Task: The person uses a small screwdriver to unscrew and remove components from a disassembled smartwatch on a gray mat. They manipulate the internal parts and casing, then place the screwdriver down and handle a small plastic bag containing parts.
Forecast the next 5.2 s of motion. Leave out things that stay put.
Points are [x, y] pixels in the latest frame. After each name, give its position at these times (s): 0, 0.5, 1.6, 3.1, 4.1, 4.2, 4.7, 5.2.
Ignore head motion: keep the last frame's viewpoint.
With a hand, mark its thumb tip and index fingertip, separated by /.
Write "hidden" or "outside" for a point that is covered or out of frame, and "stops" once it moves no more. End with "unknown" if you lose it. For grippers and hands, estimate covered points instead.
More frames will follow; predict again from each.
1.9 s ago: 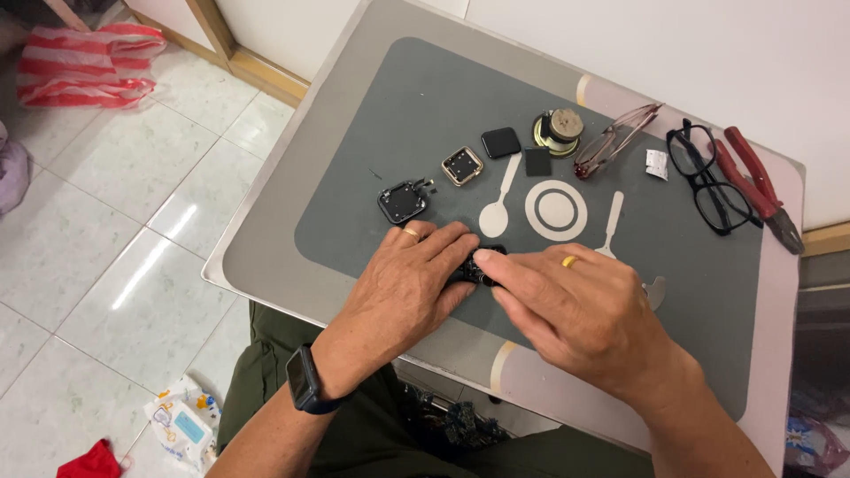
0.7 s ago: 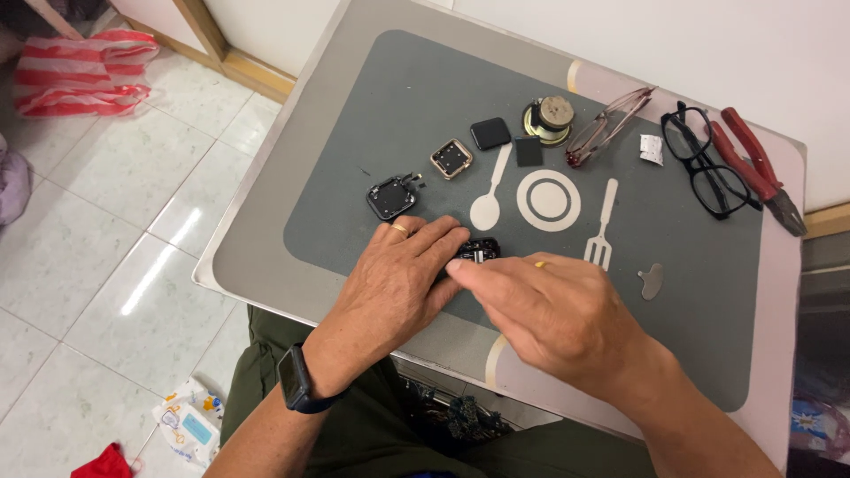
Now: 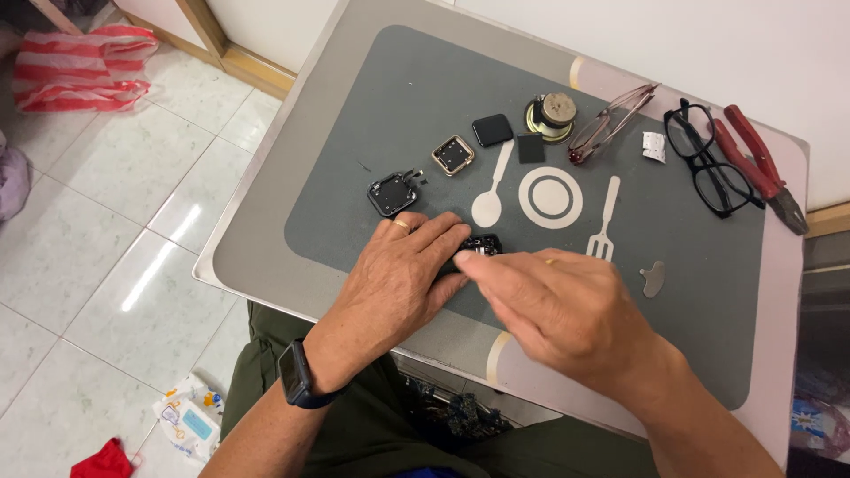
right hand: [489, 277]/[471, 258] [472, 287]/[475, 248] [489, 273]/[476, 254] [500, 278]/[464, 262] [496, 276]/[460, 265] [475, 272]/[472, 257] [490, 267]/[474, 248] [480, 271]/[459, 267]

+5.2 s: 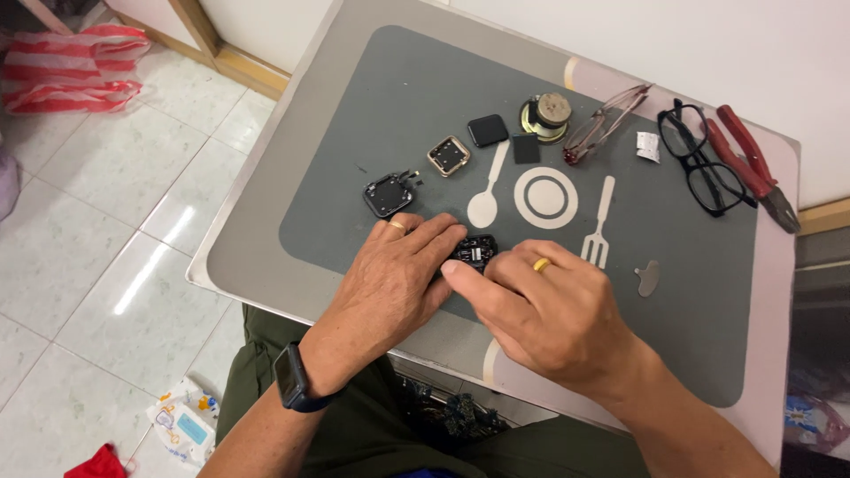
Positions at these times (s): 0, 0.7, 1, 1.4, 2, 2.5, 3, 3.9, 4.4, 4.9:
small black precision screwdriver: hidden hidden hidden [604, 240] [687, 130] [672, 131] [632, 112] [620, 115] [560, 165] [500, 198]
left hand: [457, 268]/[462, 234] [457, 271]/[464, 232] [462, 270]/[464, 231] [464, 279]/[467, 234] [465, 283]/[473, 241] [463, 283]/[473, 242] [466, 282]/[472, 238] [465, 285]/[472, 241] [459, 265]/[446, 222] [433, 243]/[424, 230]
right hand: [477, 272]/[456, 268] [477, 275]/[455, 272] [479, 273]/[461, 267] [589, 224]/[582, 243] [710, 117]/[736, 94] [692, 117]/[722, 91] [647, 95]/[691, 60] [630, 95]/[668, 63] [574, 134]/[579, 113] [503, 173]/[507, 144]

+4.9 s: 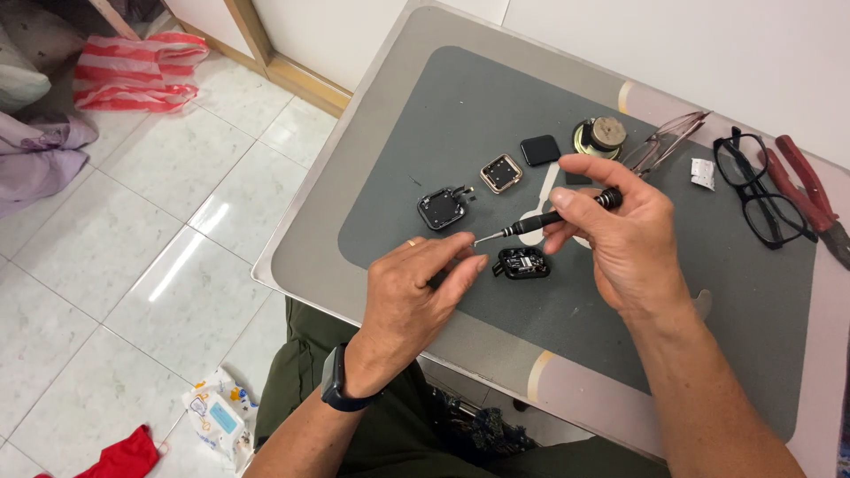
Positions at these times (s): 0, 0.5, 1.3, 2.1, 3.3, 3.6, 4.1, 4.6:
small black precision screwdriver: [550, 218] [551, 223] [574, 246] [564, 255] [609, 231] [591, 245] [573, 250] [570, 251]
left hand: [483, 258]/[475, 245] [475, 255]/[475, 247] [485, 267]/[478, 259] [479, 267]/[474, 262] [463, 259]/[473, 239] [501, 281]/[489, 242] [490, 270]/[483, 262] [485, 274]/[480, 263]
right hand: [555, 194]/[560, 165] [552, 203]/[562, 164] [578, 216]/[598, 179] [562, 237]/[589, 198] [603, 217]/[644, 152] [583, 239]/[606, 166] [569, 241]/[595, 175] [562, 245]/[587, 180]

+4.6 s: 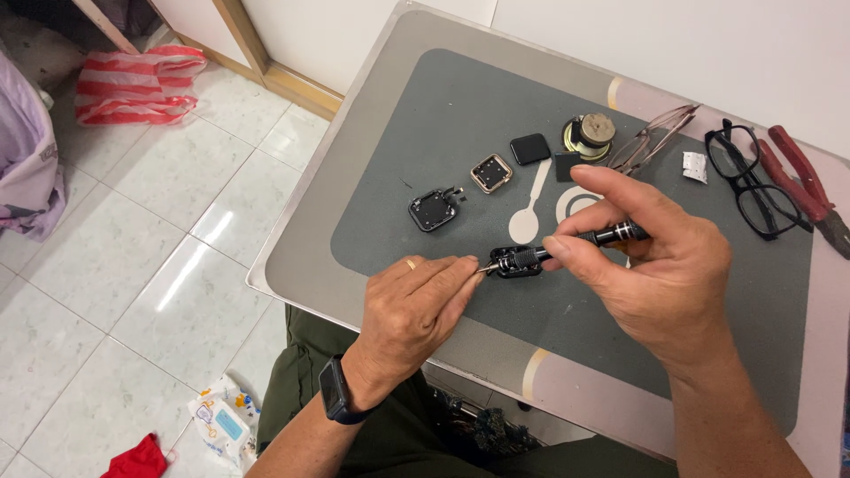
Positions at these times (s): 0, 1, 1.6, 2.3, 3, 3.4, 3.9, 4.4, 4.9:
small black precision screwdriver: [560, 248] [625, 244] [629, 240] [635, 243] [623, 257] [622, 258] [625, 267] [532, 281] [529, 277]
opened black smartwatch body with exposed circuitry: [515, 263] [515, 263] [515, 263] [515, 260] [519, 272] [519, 278] [497, 269] [491, 270] [489, 268]
left hand: [479, 273]/[473, 263] [473, 252]/[474, 248] [466, 263]/[481, 248] [525, 277]/[494, 233] [518, 296]/[515, 255] [524, 302]/[514, 255] [497, 291]/[493, 247] [489, 287]/[488, 243] [492, 291]/[483, 247]
right hand: [552, 242]/[574, 178] [614, 229]/[627, 178] [619, 224]/[637, 171] [626, 221]/[646, 172] [611, 234]/[622, 198] [608, 238]/[623, 197] [617, 247]/[652, 202] [531, 284]/[540, 256] [524, 275]/[533, 250]

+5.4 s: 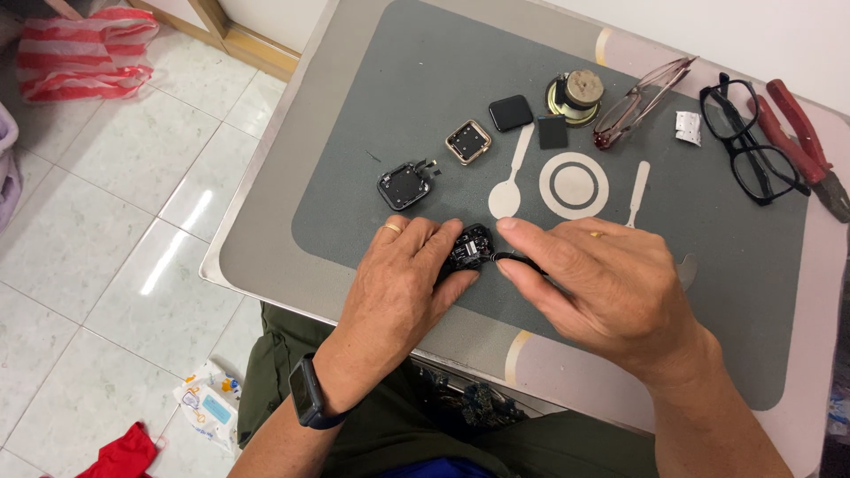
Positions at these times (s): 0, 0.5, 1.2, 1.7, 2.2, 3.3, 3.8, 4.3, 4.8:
right hand: [503, 255]/[513, 225] [503, 254]/[511, 226] [498, 258]/[510, 218] [518, 254]/[501, 222] [508, 255]/[504, 217] [501, 248]/[510, 212] [515, 247]/[499, 220] [503, 245]/[508, 222] [527, 249]/[502, 216]

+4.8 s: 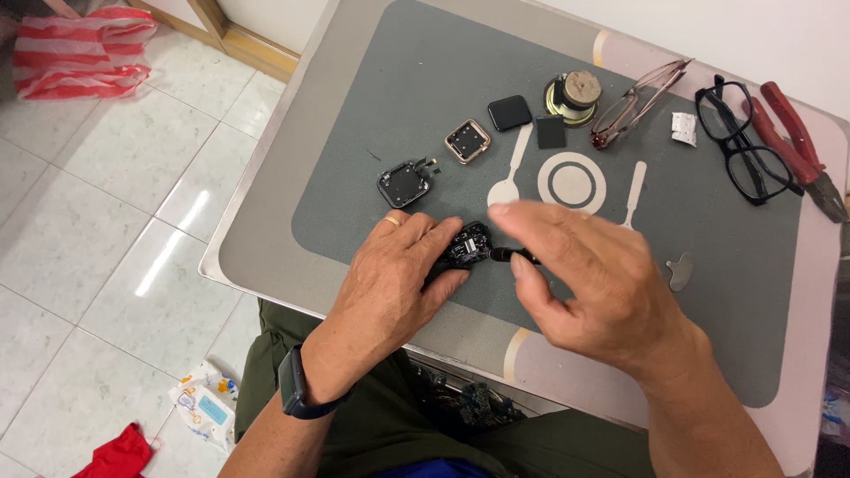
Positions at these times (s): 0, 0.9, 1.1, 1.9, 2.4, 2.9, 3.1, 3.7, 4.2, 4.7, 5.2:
small black precision screwdriver: [522, 255] [508, 250] [505, 253] [504, 254] [533, 256] [526, 254] [527, 255] [498, 255] [525, 252] hidden hidden
right hand: [526, 246]/[501, 212] [505, 247]/[499, 224] [511, 242]/[492, 221] [522, 233]/[500, 215] [504, 242]/[507, 217] [523, 237]/[499, 213] [499, 244]/[504, 211] [513, 244]/[493, 219] [500, 245]/[502, 212] [524, 255]/[481, 235] [500, 240]/[506, 218]

